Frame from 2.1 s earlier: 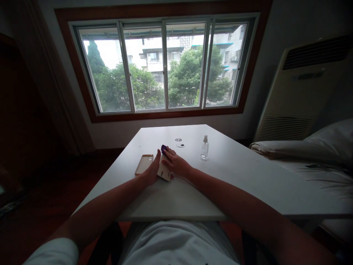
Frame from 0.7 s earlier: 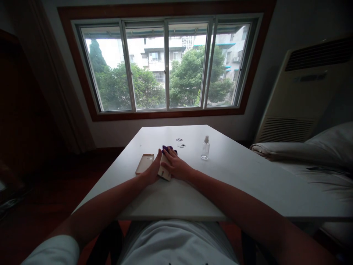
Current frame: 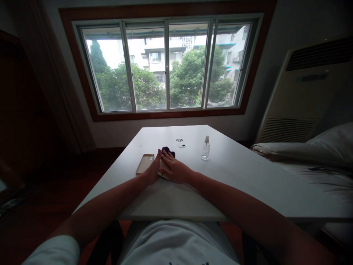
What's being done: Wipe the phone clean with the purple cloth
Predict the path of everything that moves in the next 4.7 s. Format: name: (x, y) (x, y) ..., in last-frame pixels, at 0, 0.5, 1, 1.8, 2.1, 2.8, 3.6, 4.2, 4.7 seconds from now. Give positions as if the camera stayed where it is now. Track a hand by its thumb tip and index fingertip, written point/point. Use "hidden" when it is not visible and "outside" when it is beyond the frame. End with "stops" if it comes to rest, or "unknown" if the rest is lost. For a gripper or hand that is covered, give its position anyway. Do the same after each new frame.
right hand: (161, 171)/(161, 153) (162, 166)/(164, 150) (160, 170)/(161, 154) (160, 167)/(162, 154) (161, 166)/(160, 153) (164, 162)/(166, 151) (166, 159)/(166, 155) (173, 155)/(171, 153) (171, 153)/(174, 162)

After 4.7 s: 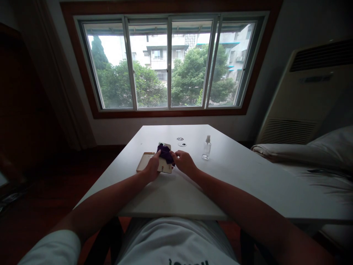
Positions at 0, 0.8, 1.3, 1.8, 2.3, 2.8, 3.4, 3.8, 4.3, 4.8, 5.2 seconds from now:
purple cloth: (165, 153) (169, 154) (176, 152) (165, 156) (166, 156) (166, 154) (165, 158) (167, 156) (169, 155) (171, 157) (172, 158)
left hand: (162, 150)/(168, 154) (162, 151)/(169, 155) (167, 153)/(172, 158) (167, 153)/(170, 155) (161, 152)/(164, 153) (160, 150)/(163, 153) (167, 155)/(171, 158) (166, 153)/(171, 155) (164, 150)/(169, 154) (169, 158)/(169, 154) (173, 159)/(172, 156)
right hand: (172, 152)/(174, 160) (174, 150)/(174, 153) (181, 144)/(181, 144) (170, 164)/(167, 163) (171, 150)/(173, 155) (172, 154)/(171, 157) (169, 154)/(166, 149) (169, 156)/(168, 153) (172, 154)/(170, 150) (176, 152)/(177, 149) (175, 154)/(172, 147)

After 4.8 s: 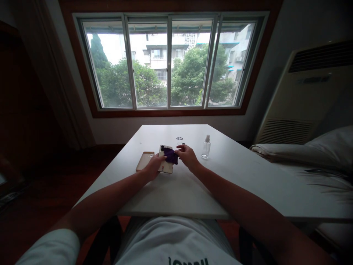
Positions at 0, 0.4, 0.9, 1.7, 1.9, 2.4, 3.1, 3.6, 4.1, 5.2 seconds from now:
cream smartphone: (165, 160) (168, 161) (167, 158) (167, 160) (168, 161) (173, 158) (167, 154) stops
purple cloth: (171, 156) (171, 157) (171, 154) (169, 153) (172, 153) (178, 151) (170, 154) (169, 154) (172, 152) (168, 157)
left hand: (169, 157)/(169, 154) (173, 159)/(172, 155) (169, 157)/(170, 154) (165, 150)/(172, 153) (167, 152)/(173, 155) (174, 158)/(174, 160) (169, 154)/(170, 155) (167, 154)/(168, 155) (171, 154)/(170, 156) (163, 152)/(164, 159)
right hand: (176, 151)/(177, 148) (175, 153)/(172, 147) (174, 151)/(174, 153) (174, 147)/(176, 147) (170, 152)/(172, 154) (178, 148)/(177, 149) (169, 153)/(179, 150) (168, 154)/(172, 156) (171, 152)/(170, 155) (168, 159)/(172, 161)

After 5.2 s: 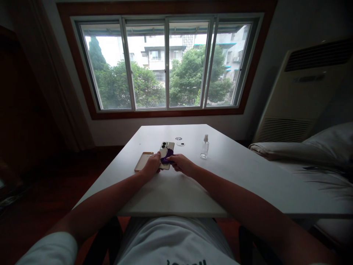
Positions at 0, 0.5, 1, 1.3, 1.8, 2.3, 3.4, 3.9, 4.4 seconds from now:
cream smartphone: (166, 155) (167, 156) (169, 157) (169, 154) (172, 156) (172, 161) (172, 159) (172, 162) (166, 157)
purple cloth: (167, 157) (168, 157) (170, 155) (170, 152) (175, 147) (176, 149) (176, 147) (172, 153) (169, 159)
left hand: (162, 152)/(163, 159) (162, 152)/(165, 160) (163, 153)/(166, 159) (164, 151)/(167, 158) (167, 153)/(169, 160) (168, 155)/(169, 163) (168, 155)/(170, 162) (168, 157)/(170, 163) (162, 154)/(164, 159)
right hand: (167, 159)/(171, 160) (167, 158)/(171, 160) (165, 155)/(170, 161) (167, 153)/(170, 157) (173, 147)/(178, 150) stops

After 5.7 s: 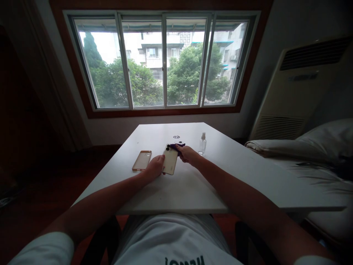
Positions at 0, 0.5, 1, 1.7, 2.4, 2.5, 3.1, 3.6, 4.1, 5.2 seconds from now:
cream smartphone: (170, 160) (165, 155) (163, 155) (164, 156) (166, 157) (166, 157) (166, 157) (170, 158) (172, 161) (165, 156)
purple cloth: (176, 147) (166, 158) (165, 160) (173, 150) (171, 152) (169, 154) (166, 162) (172, 154) (177, 149) (166, 156)
left hand: (165, 155)/(168, 161) (158, 152)/(162, 157) (159, 152)/(160, 158) unknown
right hand: (175, 144)/(178, 151) (164, 158)/(168, 163) (162, 160)/(166, 166) (172, 151)/(176, 154) (170, 150)/(173, 155) (168, 152)/(172, 157) (164, 164)/(172, 166) (171, 155)/(174, 157) (177, 148)/(179, 149) (166, 158)/(170, 160)

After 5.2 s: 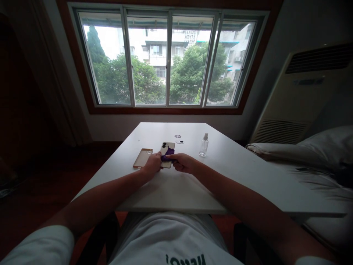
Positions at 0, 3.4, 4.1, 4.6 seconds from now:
cream smartphone: (167, 155) (161, 145) (166, 148) (169, 152)
purple cloth: (168, 155) (175, 148) (179, 143) (182, 145)
left hand: (161, 152)/(164, 157) (159, 147)/(158, 151) (171, 157)/(168, 161) (167, 151)/(180, 155)
right hand: (167, 157)/(172, 159) (173, 146)/(175, 150) (176, 140)/(176, 147) (176, 141)/(180, 147)

